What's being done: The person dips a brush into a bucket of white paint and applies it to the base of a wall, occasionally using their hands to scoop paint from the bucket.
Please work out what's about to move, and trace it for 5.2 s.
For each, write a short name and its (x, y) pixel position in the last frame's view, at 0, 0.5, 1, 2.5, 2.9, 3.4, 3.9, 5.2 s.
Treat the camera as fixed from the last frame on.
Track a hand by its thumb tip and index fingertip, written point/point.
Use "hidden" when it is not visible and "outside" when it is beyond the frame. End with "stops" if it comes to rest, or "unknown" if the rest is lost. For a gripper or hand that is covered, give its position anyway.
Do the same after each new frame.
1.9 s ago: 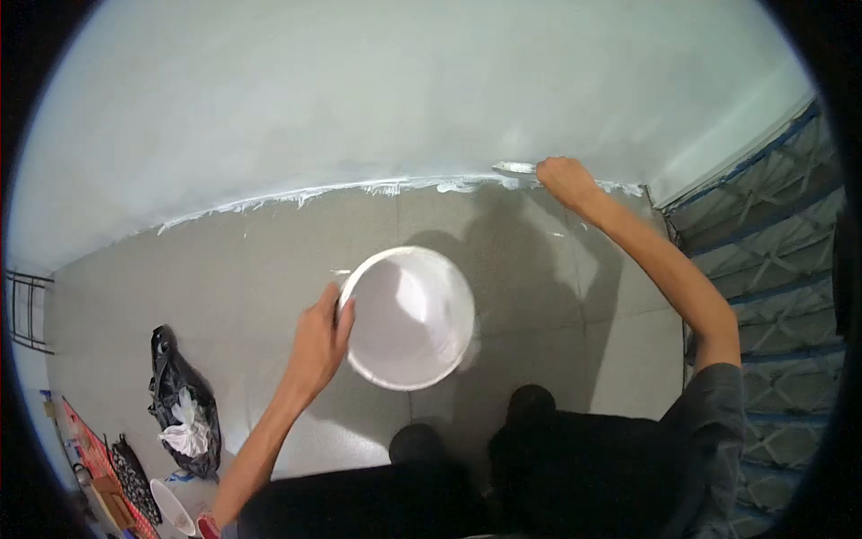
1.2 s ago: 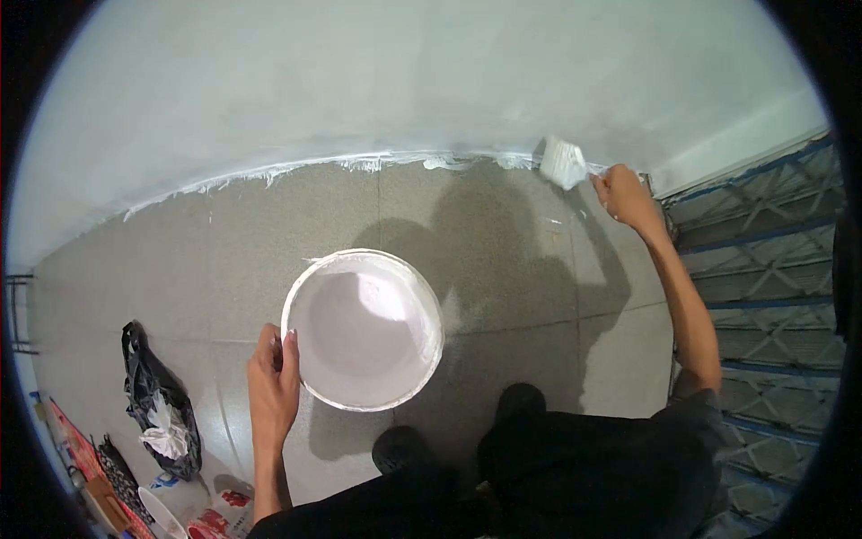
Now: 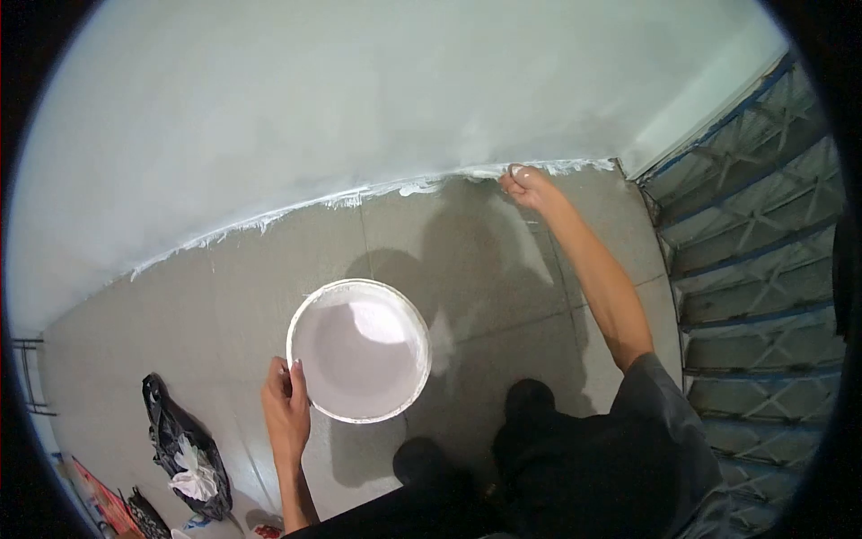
wide paint brush with orange handle: (500, 175) (541, 179) (529, 156) (488, 182) (474, 156) (450, 172) (441, 186) (456, 236)
right hand: (507, 169)/(503, 171) (552, 181)/(552, 190) (548, 161)/(542, 171) (512, 187)/(507, 199) (496, 157)/(488, 167) (457, 170)/(453, 182) (452, 183)/(449, 194) (475, 259)/(480, 277)

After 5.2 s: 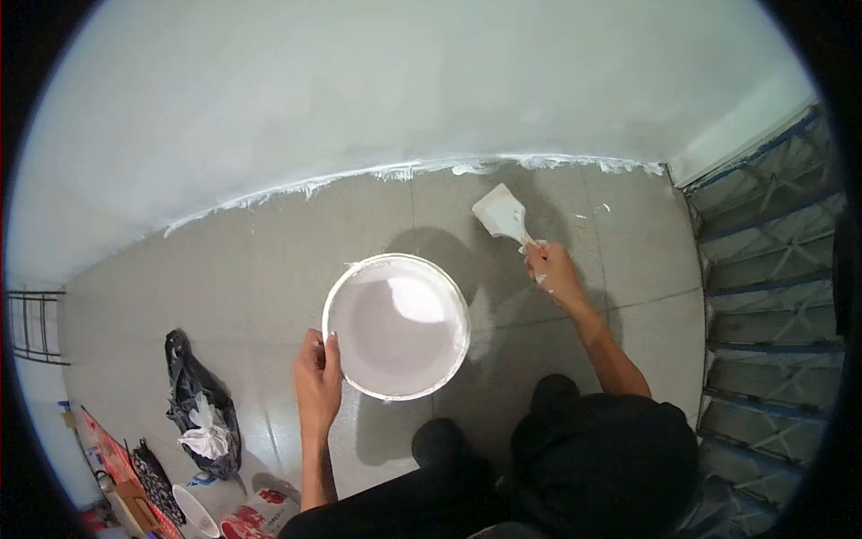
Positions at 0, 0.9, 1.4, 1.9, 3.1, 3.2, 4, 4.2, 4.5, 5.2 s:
white paint bucket: (396, 326) (317, 357) (268, 360) (271, 346) (265, 347) (264, 347) (264, 348) (265, 347) (263, 348) (268, 352)
wide paint brush with orange handle: (509, 221) (586, 230) (472, 179) (469, 141) (419, 153) (420, 164) (403, 143) (386, 161) (394, 149) (450, 180)
left hand: (330, 336)/(330, 360) (257, 374)/(257, 386) (221, 365)/(218, 378) (221, 349)/(220, 364) stops
right hand: (527, 246)/(529, 265) (604, 248)/(599, 260) (492, 186)/(492, 188) (498, 147)/(495, 151) (446, 162)/(443, 172) (451, 181)/(462, 188) (435, 159)/(430, 155) (423, 177)/(424, 176) (423, 163)/(425, 161) (458, 198)/(454, 212)

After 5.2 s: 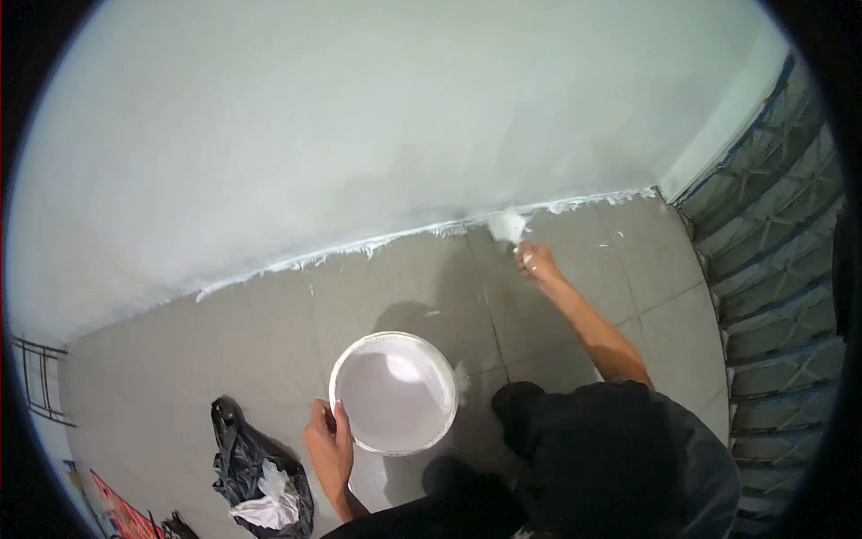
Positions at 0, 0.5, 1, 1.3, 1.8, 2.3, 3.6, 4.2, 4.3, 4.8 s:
white paint bucket: (393, 393) (388, 399) (366, 387) (366, 389) (369, 383) (363, 387) (358, 389) stops
wide paint brush with orange handle: (510, 229) (468, 252) (362, 251) (406, 217) (410, 217) (406, 231) (393, 223) (377, 245) (374, 239) (346, 245)
left hand: (338, 404)/(335, 419) (331, 411)/(330, 426) (325, 417)/(328, 436) (327, 418)/(331, 435) (340, 404)/(337, 423) (337, 408)/(333, 425) (334, 408)/(332, 425) (333, 411)/(330, 428) stops
right hand: (519, 244)/(517, 255) (498, 266)/(510, 273) (390, 257)/(392, 257) (440, 226)/(443, 225) (438, 219)/(436, 221) (434, 237)/(431, 238) (417, 227)/(413, 228) (403, 254)/(404, 256) (398, 244)/(396, 244) (373, 249)/(372, 249)

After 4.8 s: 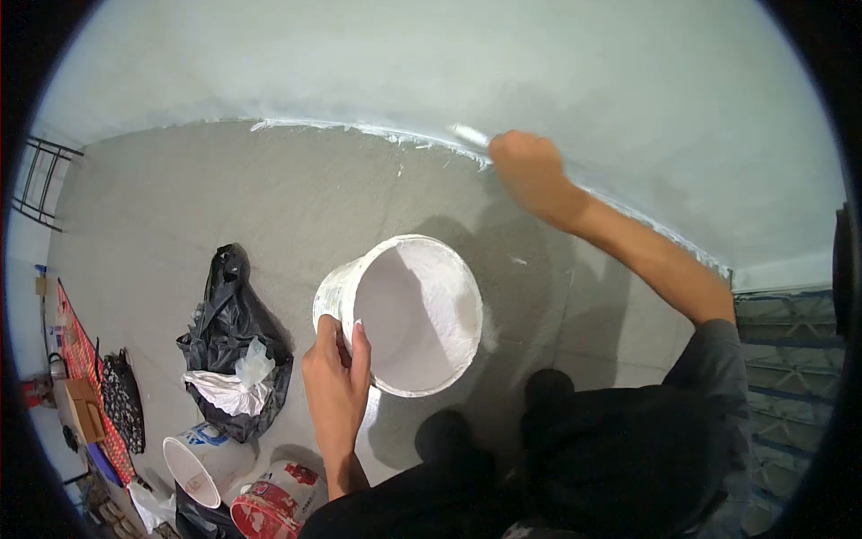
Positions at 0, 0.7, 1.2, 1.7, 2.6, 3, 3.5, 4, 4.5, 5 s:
white paint bucket: (403, 315) (398, 317) (398, 317) (392, 316) (388, 318) (406, 323) (449, 340) (477, 307) (433, 291) (433, 291)
wide paint brush with orange handle: (475, 137) (459, 124) (444, 111) (417, 110) (455, 71) (609, 252) (674, 315) (562, 306) (498, 301) (452, 338)
left hand: (358, 328)/(345, 346) (360, 328)/(346, 345) (358, 327)/(345, 345) (355, 328)/(343, 344) (350, 329)/(339, 347) (362, 335)/(347, 348) (405, 333)/(376, 343) (424, 305)/(406, 321) (379, 362)/(374, 370) (460, 379)/(479, 399)
right hand: (505, 159)/(504, 159) (489, 148)/(485, 148) (473, 128)/(470, 129) (446, 121)/(441, 120) (494, 88)/(509, 92) (632, 276)/(632, 294) (664, 374)/(653, 378) (602, 352)/(591, 368) (524, 355)/(511, 369) (470, 380)/(473, 418)

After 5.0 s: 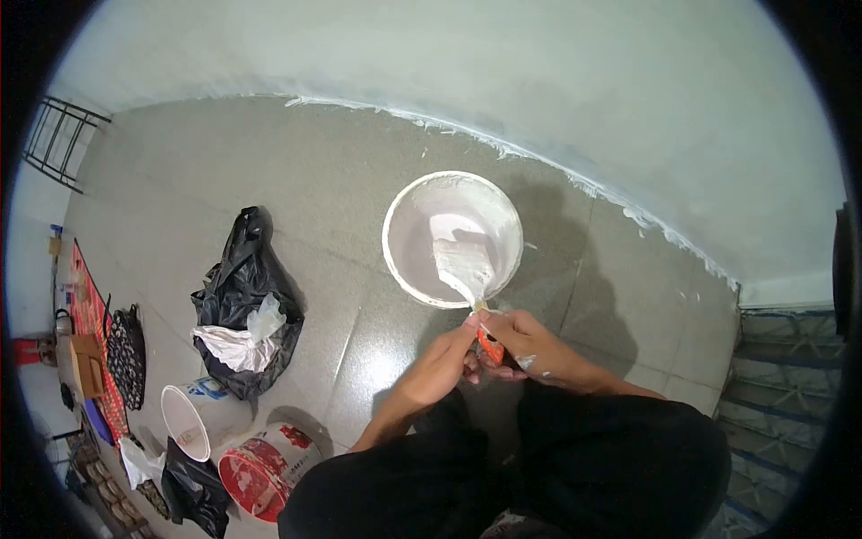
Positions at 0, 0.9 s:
left hand: (472, 318)/(488, 346) (444, 313)/(450, 336)
right hand: (482, 313)/(483, 357) (488, 339)/(454, 279)

